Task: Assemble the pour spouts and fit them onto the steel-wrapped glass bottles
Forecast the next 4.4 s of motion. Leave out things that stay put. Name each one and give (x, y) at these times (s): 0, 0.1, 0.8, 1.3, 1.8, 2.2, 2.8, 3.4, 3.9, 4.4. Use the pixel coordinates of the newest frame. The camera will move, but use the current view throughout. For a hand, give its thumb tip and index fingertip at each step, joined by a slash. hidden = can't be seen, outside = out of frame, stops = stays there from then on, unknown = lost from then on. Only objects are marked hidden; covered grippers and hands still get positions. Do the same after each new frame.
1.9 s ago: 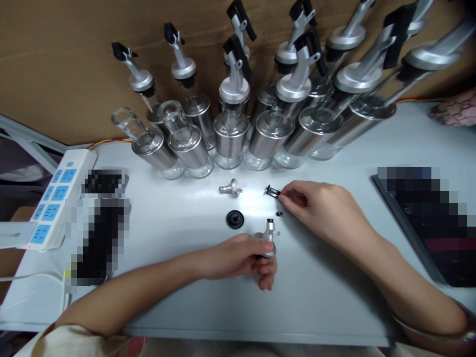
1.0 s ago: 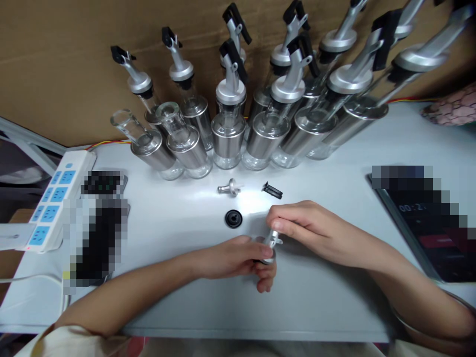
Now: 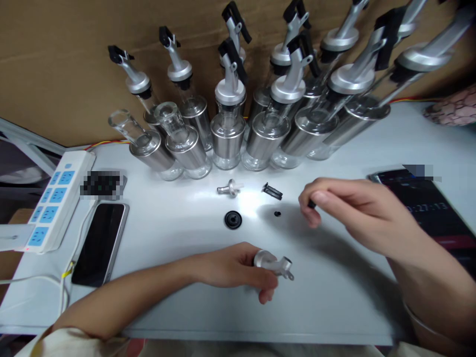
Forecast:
silver pour spout body: (271, 264) (268, 250) (267, 248) (266, 246) (266, 245) (267, 245) (268, 246) (268, 245) (268, 248) (247, 224)
small black spout tip cap: (312, 204) (291, 199) (288, 197) (284, 207) (281, 215) (282, 214) (279, 209) hidden hidden hidden
black rubber stopper: hidden hidden hidden hidden hidden hidden (259, 258) (262, 256) (261, 243) (259, 231)
left hand: (288, 277)/(267, 293) (283, 265)/(261, 283) (281, 261)/(259, 277) (281, 258)/(259, 273) (282, 255)/(260, 274) (281, 256)/(259, 274) (274, 236)/(255, 265) (259, 228)/(258, 282) (284, 266)/(271, 289) (256, 225)/(301, 263)
right hand: (298, 195)/(310, 223) (296, 199)/(295, 204) (293, 200)/(280, 203) (293, 212)/(278, 213) (284, 214)/(284, 220) (279, 215)/(273, 215) (281, 212)/(276, 213) (269, 230)/(273, 232) (265, 227)/(263, 231) (262, 240)/(262, 232)

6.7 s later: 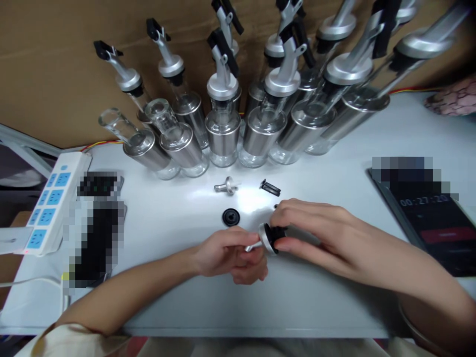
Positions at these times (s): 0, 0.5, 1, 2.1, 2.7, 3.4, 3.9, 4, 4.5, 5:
silver pour spout body: (262, 239) (261, 238) (261, 233) (264, 241) (262, 241) (266, 233) (256, 226) (256, 226) (252, 224) (253, 222)
black rubber stopper: (274, 237) (274, 236) (274, 228) (278, 241) (274, 240) (275, 227) (269, 222) (268, 222) (265, 218) (274, 219)
left hand: (264, 235)/(237, 258) (261, 232)/(234, 255) (263, 230)/(246, 256) (263, 235)/(237, 259) (260, 235)/(233, 259) (267, 233)/(249, 258) (252, 220)/(233, 248) (252, 220)/(232, 247) (251, 218)/(230, 247) (250, 211)/(221, 244)
right hand: (278, 241)/(271, 237) (283, 245)/(271, 232) (285, 221)/(277, 216) (285, 243)/(282, 249) (284, 247)/(291, 258) (275, 229)/(271, 230) (280, 231)/(274, 228) (280, 229)/(277, 232) (278, 219)/(272, 226) (283, 221)/(277, 212)

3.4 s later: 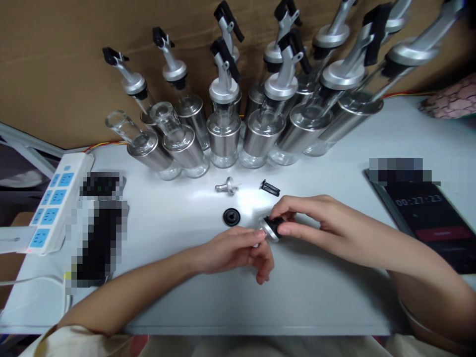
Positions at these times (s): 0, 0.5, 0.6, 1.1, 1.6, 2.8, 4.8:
silver pour spout body: (266, 230) (258, 224) (257, 224) (253, 221) (254, 216) (219, 187) (212, 184)
black rubber stopper: (275, 225) (269, 220) (269, 221) (266, 216) (274, 216) (247, 237) (238, 252)
steel-wrapped glass bottle: (223, 138) (223, 138) (223, 138) (223, 138) (223, 138) (223, 138) (215, 147)
silver pour spout with black stopper: (224, 86) (224, 86) (224, 86) (224, 86) (224, 86) (224, 86) (213, 87)
black spout lever: (227, 59) (227, 59) (227, 59) (227, 59) (227, 59) (227, 59) (213, 61)
left hand: (268, 231)/(250, 256) (253, 219)/(235, 247) (252, 220)/(234, 246) (252, 218)/(231, 246) (251, 209)/(223, 241) (231, 245)/(224, 213) unknown
right hand: (275, 227)/(271, 229) (280, 230)/(274, 227) (280, 228)/(277, 230) (278, 218)/(272, 224) (283, 219)/(277, 211) (258, 248)/(243, 240) (206, 97)/(213, 61)

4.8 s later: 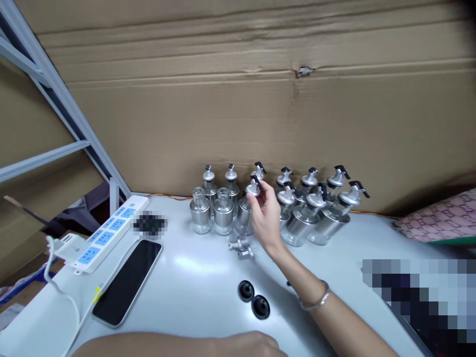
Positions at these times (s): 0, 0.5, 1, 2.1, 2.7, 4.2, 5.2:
steel-wrapped glass bottle: (246, 217) (267, 257) (272, 288) (275, 312) (273, 291) (259, 261) (251, 217)
silver pour spout with black stopper: (254, 188) (279, 202) (293, 223) (313, 239) (315, 229) (343, 248) hidden
black spout lever: (257, 180) (286, 186) (300, 187) hidden hidden hidden hidden
right hand: (251, 193)/(256, 179) (280, 207)/(272, 193) (284, 187)/(283, 214) (316, 181)/(342, 217) (315, 172)/(338, 203) (292, 255)/(289, 246) (261, 204)/(254, 199)

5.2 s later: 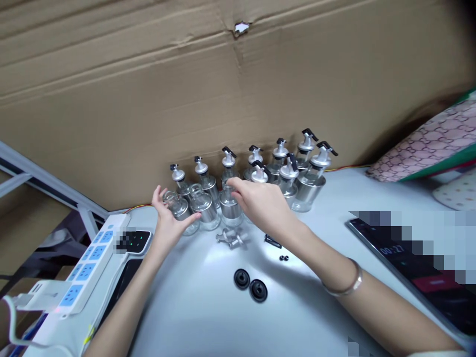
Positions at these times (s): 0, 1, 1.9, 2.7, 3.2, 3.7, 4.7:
silver pour spout with black stopper: hidden hidden (288, 255) (287, 284) (282, 288) (288, 303) (286, 302)
black spout lever: hidden hidden (274, 242) (289, 274) (287, 281) stops
left hand: (202, 213)/(161, 185) (201, 212)/(162, 187) (308, 346)/(306, 318) (285, 284)/(308, 329) (274, 275)/(289, 326) (283, 281)/(294, 335) (283, 280)/(289, 330)
right hand: (235, 192)/(229, 188) (237, 234)/(228, 226) (272, 237)/(270, 230) (274, 294)/(263, 257) (275, 301)/(291, 284) (275, 292)/(287, 286) (271, 302)/(290, 285)

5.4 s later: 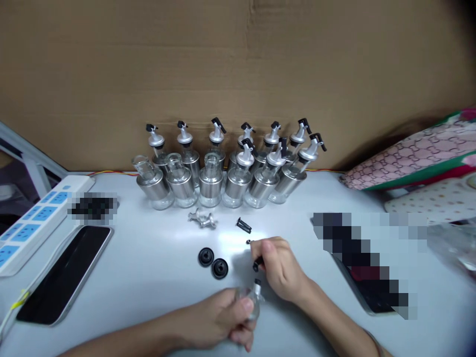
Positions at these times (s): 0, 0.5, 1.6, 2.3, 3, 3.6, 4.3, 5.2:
silver pour spout with black stopper: (252, 302) (250, 294) (248, 291) (248, 289) (245, 283) (240, 279) (244, 288) (245, 290)
black spout lever: (257, 264) (257, 226) (247, 223) (243, 222) stops
small black spout tip cap: (257, 282) (253, 269) (253, 267) (253, 265) (249, 259) (247, 258) hidden (259, 243)
left hand: (252, 288)/(243, 324) (253, 284)/(241, 317) (251, 279)/(242, 311) (252, 280)/(241, 310) (250, 271)/(239, 305) (243, 263)/(234, 302) (248, 265)/(241, 312) (250, 272)/(241, 314)
right hand: (261, 246)/(258, 273) (261, 219)/(263, 228) (257, 228)/(250, 229) (249, 236)/(240, 229) (245, 242)/(238, 234) (246, 243)/(239, 249) (244, 253)/(267, 278) (262, 240)/(258, 243)

